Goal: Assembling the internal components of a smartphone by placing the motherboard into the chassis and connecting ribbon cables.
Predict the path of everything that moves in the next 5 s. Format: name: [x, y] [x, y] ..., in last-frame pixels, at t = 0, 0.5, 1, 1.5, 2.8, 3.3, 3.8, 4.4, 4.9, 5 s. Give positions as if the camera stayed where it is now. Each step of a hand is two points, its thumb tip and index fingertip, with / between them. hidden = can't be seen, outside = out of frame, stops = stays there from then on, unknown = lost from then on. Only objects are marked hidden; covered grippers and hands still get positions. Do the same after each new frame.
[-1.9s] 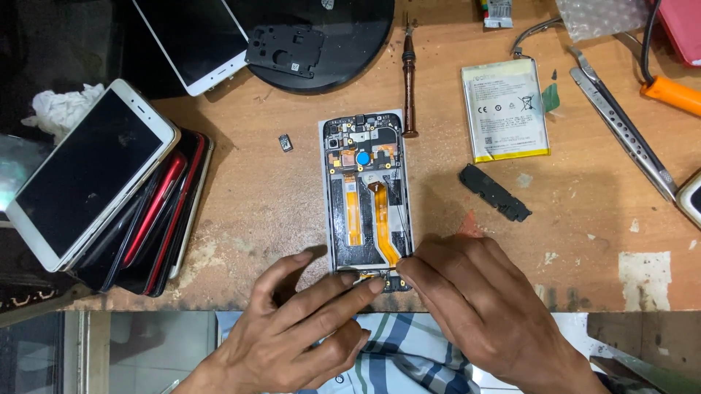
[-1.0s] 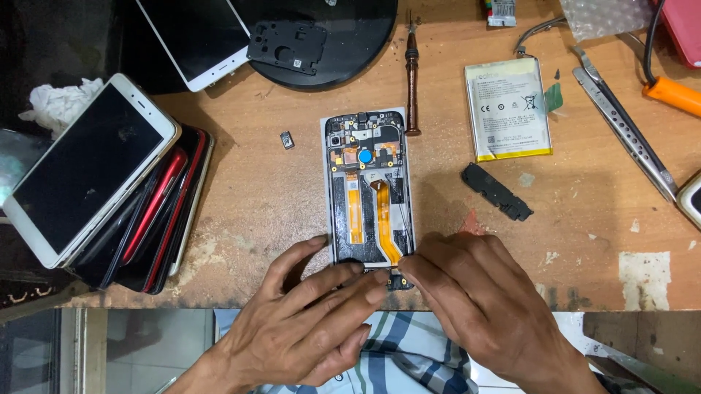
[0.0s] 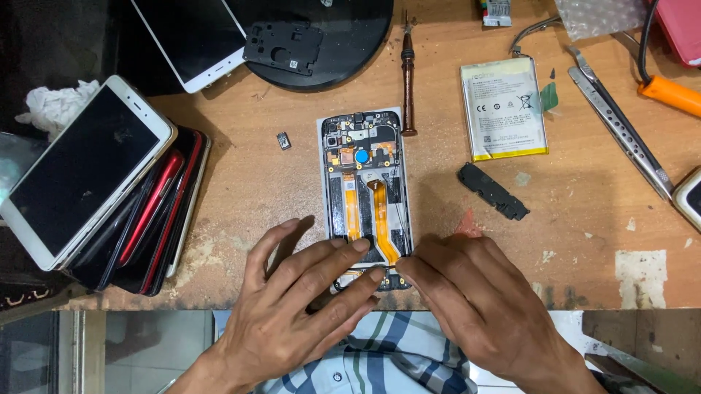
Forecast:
left hand: [372, 300]/[376, 274] [371, 297]/[374, 278] [371, 285]/[377, 282] [370, 287]/[377, 286] [367, 304]/[377, 286] [367, 300]/[379, 284] [367, 304]/[378, 283] [367, 295]/[377, 284] stops

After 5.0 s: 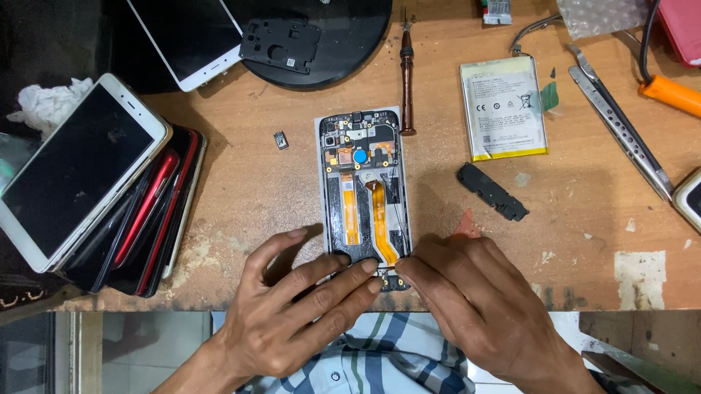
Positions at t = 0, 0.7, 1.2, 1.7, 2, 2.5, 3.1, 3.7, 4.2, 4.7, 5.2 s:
left hand: [364, 297]/[374, 286] [362, 300]/[376, 285] [364, 289]/[375, 284] [371, 293]/[374, 280] [370, 302]/[365, 285] [367, 304]/[355, 289] [371, 303]/[352, 293] [369, 306]/[353, 293] [370, 304]/[353, 294] [373, 300]/[363, 288] [371, 298]/[366, 289]
right hand: [414, 278]/[403, 262] [415, 277]/[403, 265] [418, 278]/[405, 266] [409, 279]/[401, 265] [421, 301]/[394, 289] [420, 314]/[387, 290] [415, 307]/[387, 285] [417, 312]/[389, 285] [407, 311]/[390, 284] [432, 285]/[407, 270] [444, 284]/[409, 263]

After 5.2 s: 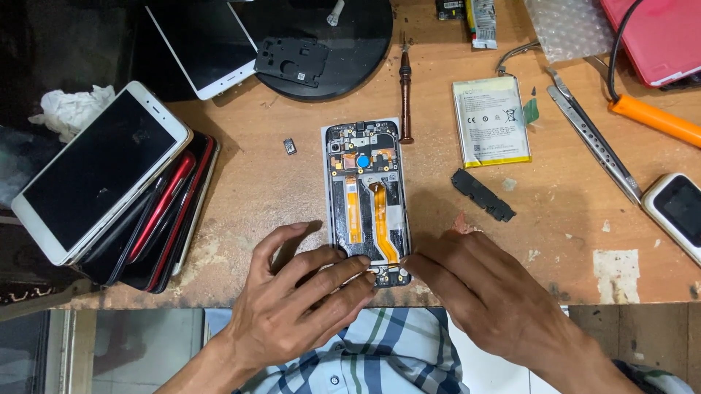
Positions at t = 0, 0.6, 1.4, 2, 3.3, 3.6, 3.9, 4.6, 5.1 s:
left hand: [373, 290]/[369, 281] [372, 291]/[371, 279] [369, 294]/[370, 277] [365, 291]/[386, 276] [385, 302]/[394, 267] [386, 306]/[389, 266] [382, 304]/[386, 268] [394, 314]/[400, 268] [399, 319]/[400, 267]
right hand: [440, 276]/[409, 258] [418, 284]/[398, 272] [417, 294]/[396, 280] [421, 286]/[419, 265] [427, 290]/[420, 263] [423, 290]/[417, 270] stops

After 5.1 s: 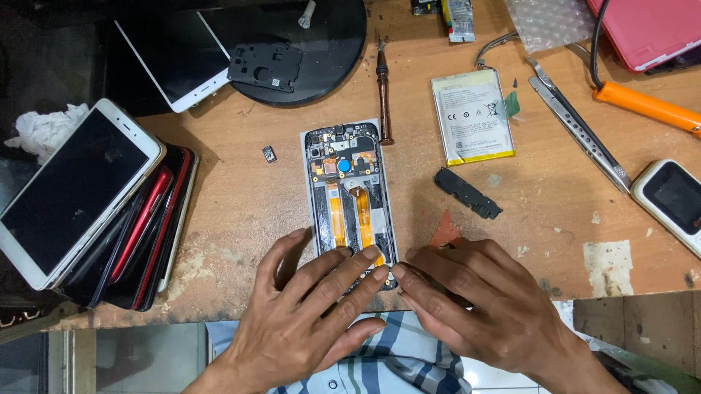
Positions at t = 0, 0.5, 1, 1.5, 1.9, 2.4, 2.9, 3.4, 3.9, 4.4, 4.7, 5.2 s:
silver metal tweezers: [578, 135] [578, 135] [578, 135] [578, 135] [578, 135] [578, 135] [578, 135] [591, 133] [590, 112] [579, 129] [582, 126] [539, 141]
black pry tool with metal tips: [578, 123] [578, 123] [578, 123] [578, 123] [578, 123] [578, 123] [578, 123] [578, 123] [578, 123] [578, 123] [578, 123] [606, 133]
left hand: [386, 324]/[383, 272] [386, 324]/[383, 275] [387, 324]/[383, 275] [400, 328]/[377, 282] [400, 327]/[374, 285] [401, 329]/[374, 288] [400, 334]/[374, 288] [397, 330]/[381, 284] stops
right hand: [406, 294]/[401, 275] [426, 267]/[412, 249] [409, 245]/[406, 234] [419, 240]/[391, 226] [416, 245]/[391, 226] [417, 242]/[391, 226] [533, 165]/[525, 143] [572, 134]/[589, 129] [588, 121]/[594, 119] [582, 132]/[574, 139] [582, 125]/[573, 129] [571, 130]/[580, 135]

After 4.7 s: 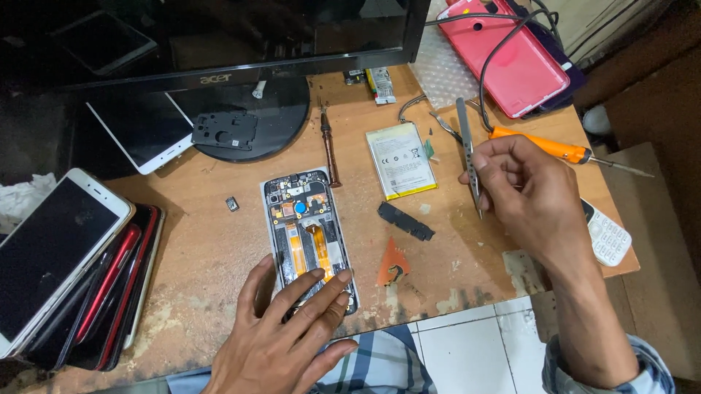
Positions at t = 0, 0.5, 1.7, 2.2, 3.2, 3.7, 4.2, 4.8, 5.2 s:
silver metal tweezers: [470, 159] [446, 170] [446, 170] [446, 170] [446, 170] [446, 170] [446, 170] [446, 170] [459, 162]
black pry tool with metal tips: [452, 137] [483, 163] [422, 292] [424, 308] [437, 325] [467, 265] [471, 261] [502, 169] [484, 164]
left hand: [357, 348]/[341, 305] [358, 346]/[343, 305] [320, 297]/[323, 297] [305, 313]/[310, 314] [314, 314]/[360, 319] [420, 367]/[422, 351] [404, 348]/[409, 341] [373, 322]/[381, 325] [362, 321]/[369, 320]
right hand: [477, 158]/[473, 161] [475, 162]/[483, 165] [432, 290]/[437, 281] [385, 314]/[394, 293] [414, 325]/[410, 312] [474, 251]/[462, 241] [477, 255]/[466, 253] [482, 172]/[502, 144] [468, 191]/[478, 156]

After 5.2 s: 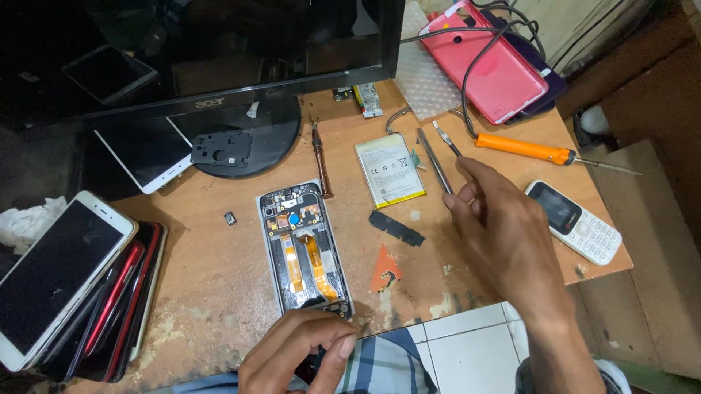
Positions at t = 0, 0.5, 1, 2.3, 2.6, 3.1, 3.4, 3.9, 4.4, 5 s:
silver metal tweezers: [440, 173] [420, 257] [401, 301] [397, 265] [394, 266] [394, 264] [392, 264] [392, 262] [391, 257] [392, 256]
left hand: [349, 330]/[358, 329] [385, 346]/[385, 326] [381, 357]/[387, 349] [333, 334]/[332, 301] [335, 338]/[337, 294] [340, 339]/[334, 295] [339, 340]/[335, 295] [338, 339]/[333, 295] [337, 335]/[333, 287] [344, 338]/[335, 291]
right hand: [452, 200]/[460, 166] [400, 303]/[398, 302] [398, 306]/[394, 319] [378, 285]/[359, 270] [373, 286]/[355, 267] [373, 285]/[354, 271] [372, 285]/[356, 270] [370, 283]/[358, 267] [369, 279]/[359, 265] [371, 277]/[361, 262]

